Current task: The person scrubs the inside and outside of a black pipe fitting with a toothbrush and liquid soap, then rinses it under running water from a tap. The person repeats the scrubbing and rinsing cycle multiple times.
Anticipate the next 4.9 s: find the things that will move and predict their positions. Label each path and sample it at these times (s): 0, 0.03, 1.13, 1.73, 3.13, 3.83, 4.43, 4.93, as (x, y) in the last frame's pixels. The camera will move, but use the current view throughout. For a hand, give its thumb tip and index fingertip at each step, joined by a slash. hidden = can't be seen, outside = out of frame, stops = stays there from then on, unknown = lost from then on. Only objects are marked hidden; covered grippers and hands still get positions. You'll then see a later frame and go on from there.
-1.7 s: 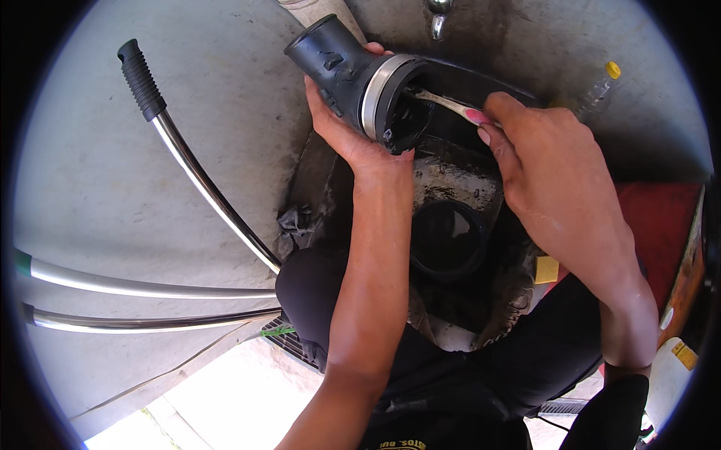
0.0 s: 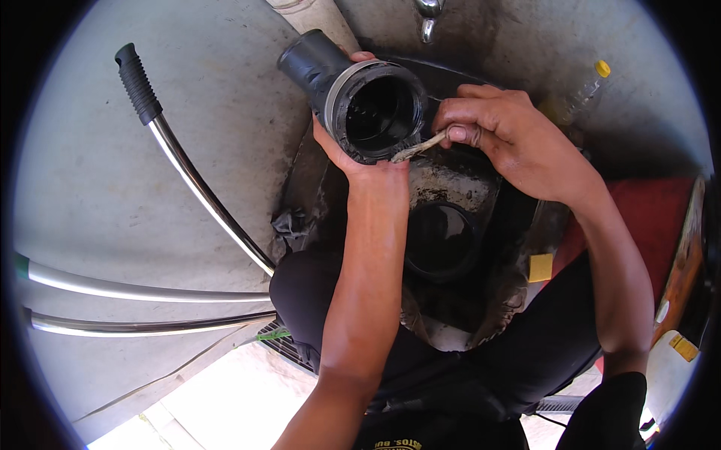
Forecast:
black pipe fitting with metal clamp: (358, 99) (356, 98) (380, 98) (380, 94) (383, 89) (372, 90) (374, 85) (359, 79)
pink and white toothbrush: (437, 138) (438, 133) (451, 124) (460, 105) (445, 106) (441, 81) (470, 78) (422, 88)
left hand: (301, 99)/(337, 54) (300, 98)/(336, 53) (350, 87)/(374, 56) (347, 85)/(371, 55) (326, 81)/(371, 51) (322, 88)/(363, 51) (314, 83)/(352, 54) (301, 75)/(342, 47)
right hand: (466, 108)/(465, 109) (468, 103)/(467, 104) (480, 120)/(485, 119) (495, 124)/(493, 104) (466, 138)/(480, 136) (475, 113)/(485, 107) (506, 71)/(507, 72) (460, 92)/(475, 79)

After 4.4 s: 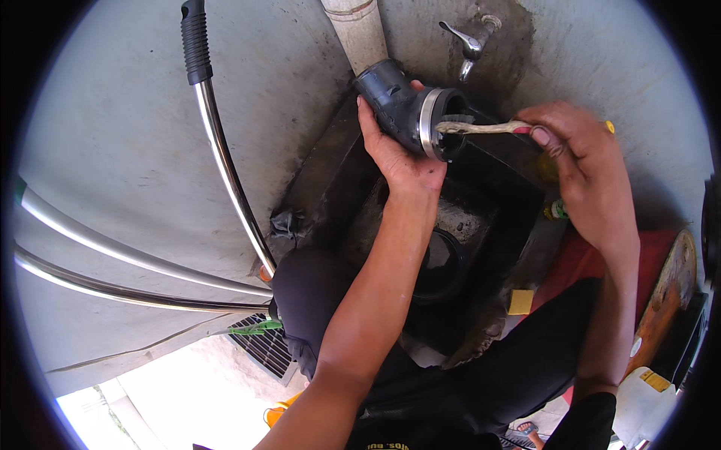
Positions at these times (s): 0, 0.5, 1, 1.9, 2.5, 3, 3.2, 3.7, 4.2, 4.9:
black pipe fitting with metal clamp: (410, 114) (402, 105) (430, 117) (453, 135) (451, 135) (461, 137) (459, 137) (458, 140) (466, 142) (466, 141)
pink and white toothbrush: (501, 128) (462, 128) (477, 116) (514, 125) (508, 138) (522, 115) (491, 132) (480, 138) (475, 126) (503, 124)
left hand: (357, 98)/(396, 80) (354, 88)/(392, 72) (372, 91)/(423, 75) (419, 100)/(462, 102) (410, 100)/(447, 99) (412, 99)/(450, 102) (409, 100)/(450, 102) (413, 104)/(459, 104) (392, 99)/(449, 104) (411, 87)/(466, 76)
right hand: (531, 128)/(531, 128) (492, 138)/(506, 130) (502, 111)/(521, 111) (522, 117)/(527, 110) (524, 121)/(531, 120) (530, 107)/(538, 108) (515, 114)/(524, 113) (503, 113)/(509, 112) (490, 111)/(487, 114) (520, 107)/(519, 110)

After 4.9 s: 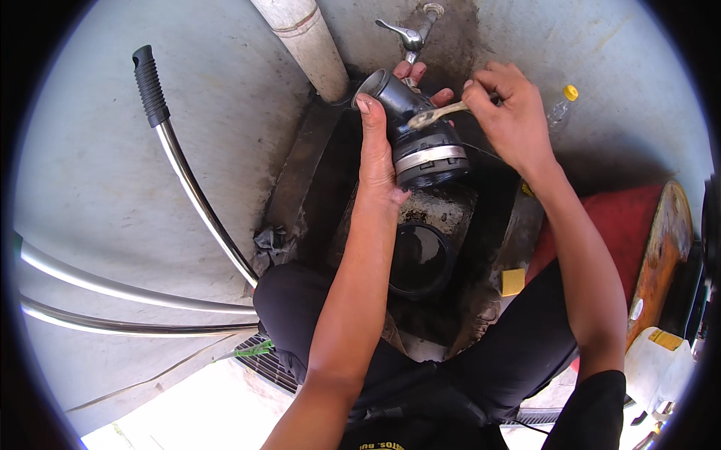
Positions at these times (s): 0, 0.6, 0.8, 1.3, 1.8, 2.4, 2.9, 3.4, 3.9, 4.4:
black pipe fitting with metal clamp: (415, 132) (396, 122) (399, 125) (419, 136) (414, 128) (425, 124) (414, 121) (401, 117) (416, 130) (402, 124)
pink and white toothbrush: (454, 108) (440, 129) (459, 97) (438, 101) (429, 114) (434, 94) (450, 89) (432, 139) (440, 98) (463, 88)
left hand: (346, 90)/(410, 67) (343, 91)/(377, 76) (334, 95)/(379, 75) (334, 97)/(416, 80) (324, 108)/(407, 84) (390, 95)/(430, 91) (349, 101)/(397, 81) (356, 96)/(403, 90) (376, 99)/(411, 92) (354, 97)/(397, 82)
right hand: (467, 88)/(468, 90) (462, 98)/(472, 101) (471, 85)/(479, 90) (457, 80)/(466, 89) (452, 86)/(460, 96) (455, 81)/(460, 88) (461, 79)/(471, 94) (443, 118)/(475, 137) (446, 97)/(467, 115) (468, 84)/(472, 97)

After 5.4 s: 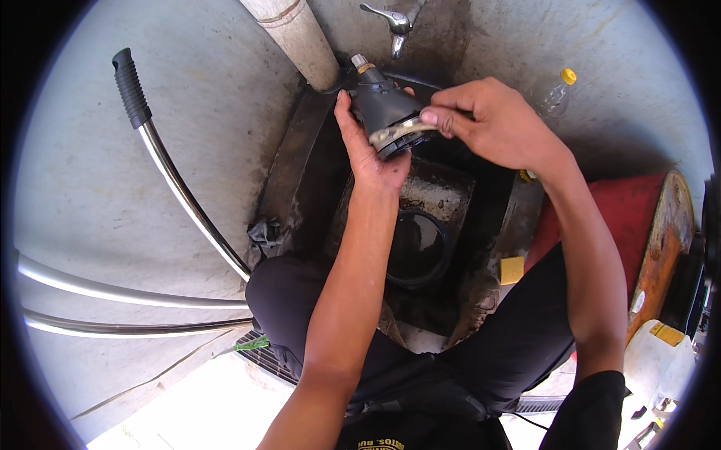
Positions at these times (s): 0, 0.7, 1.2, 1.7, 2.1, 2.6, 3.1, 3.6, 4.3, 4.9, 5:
black pipe fitting with metal clamp: (385, 110) (370, 114) (366, 113) (368, 122) (365, 113) (400, 114) (407, 115) (417, 114) (407, 114) (397, 99) (396, 98)
pink and white toothbrush: (416, 128) (427, 118) (411, 134) (417, 110) (415, 121) (411, 94) (441, 80) (416, 81) (417, 94) (471, 120) (461, 119)
left hand: (340, 94)/(381, 81) (320, 106)/(357, 89) (314, 107)/(351, 89) (325, 123)/(356, 99) (319, 108)/(354, 90) (344, 90)/(384, 80) (364, 82)/(387, 88) (376, 83)/(391, 84) (335, 96)/(379, 85) (363, 87)/(389, 89) (365, 86)/(391, 89)
right hand: (429, 112)/(455, 122) (433, 105)/(457, 115) (427, 112)/(449, 116) (420, 108)/(435, 114) (427, 99)/(449, 111) (425, 85)/(438, 91) (444, 71)/(461, 90) (435, 79)/(450, 95) (432, 94)/(448, 105) (448, 72)/(436, 64) (447, 71)/(435, 62)

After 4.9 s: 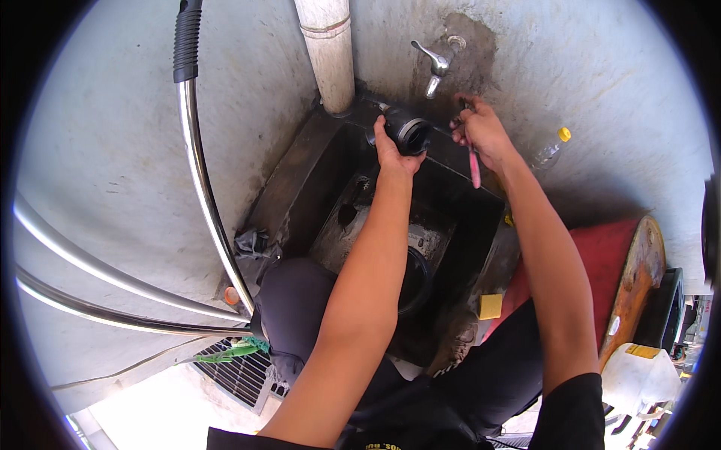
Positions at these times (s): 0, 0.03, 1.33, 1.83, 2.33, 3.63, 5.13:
pink and white toothbrush: (473, 160) (464, 158) (442, 168) (465, 183) (442, 192) (448, 201) hidden
left hand: (378, 114)/(398, 121) (380, 114)/(400, 121) (375, 129)/(393, 139) (373, 134)/(396, 138) (375, 139)/(397, 126) (387, 134)/(410, 124) (403, 127)/(399, 145)
right hand: (461, 114)/(450, 106) (460, 113)/(450, 103) (406, 110)/(399, 118) (401, 138)/(418, 126) (405, 141)/(410, 126) (421, 143)/(428, 132) (405, 141)/(420, 143)

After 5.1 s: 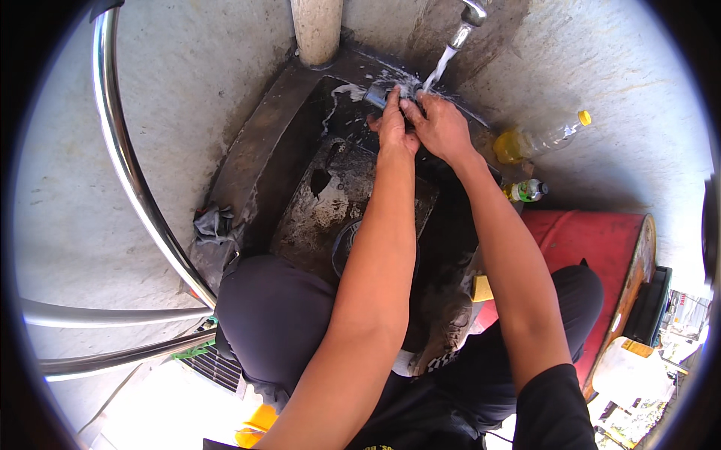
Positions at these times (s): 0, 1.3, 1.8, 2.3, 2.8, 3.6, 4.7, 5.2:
black pipe fitting with metal clamp: (394, 102) (406, 86) (405, 102) (407, 100) (402, 102) (407, 98) (394, 89) (431, 91)
pink and white toothbrush: hidden (442, 165) (432, 138) (462, 140) (458, 143) (447, 134) (571, 166) hidden
left hand: (396, 86)/(385, 106) (387, 83)/(409, 93) (369, 90)/(407, 88) (381, 95)/(411, 82) (376, 94)/(406, 81) (382, 83)/(404, 85) (373, 75)/(393, 73) (393, 66)/(418, 69)
right hand: (403, 103)/(418, 106) (417, 84)/(408, 104) (431, 101)/(422, 90) (429, 79)/(417, 80) (424, 80)/(413, 79) (429, 81)/(427, 82) (523, 144)/(516, 131) (657, 247)/(662, 247)

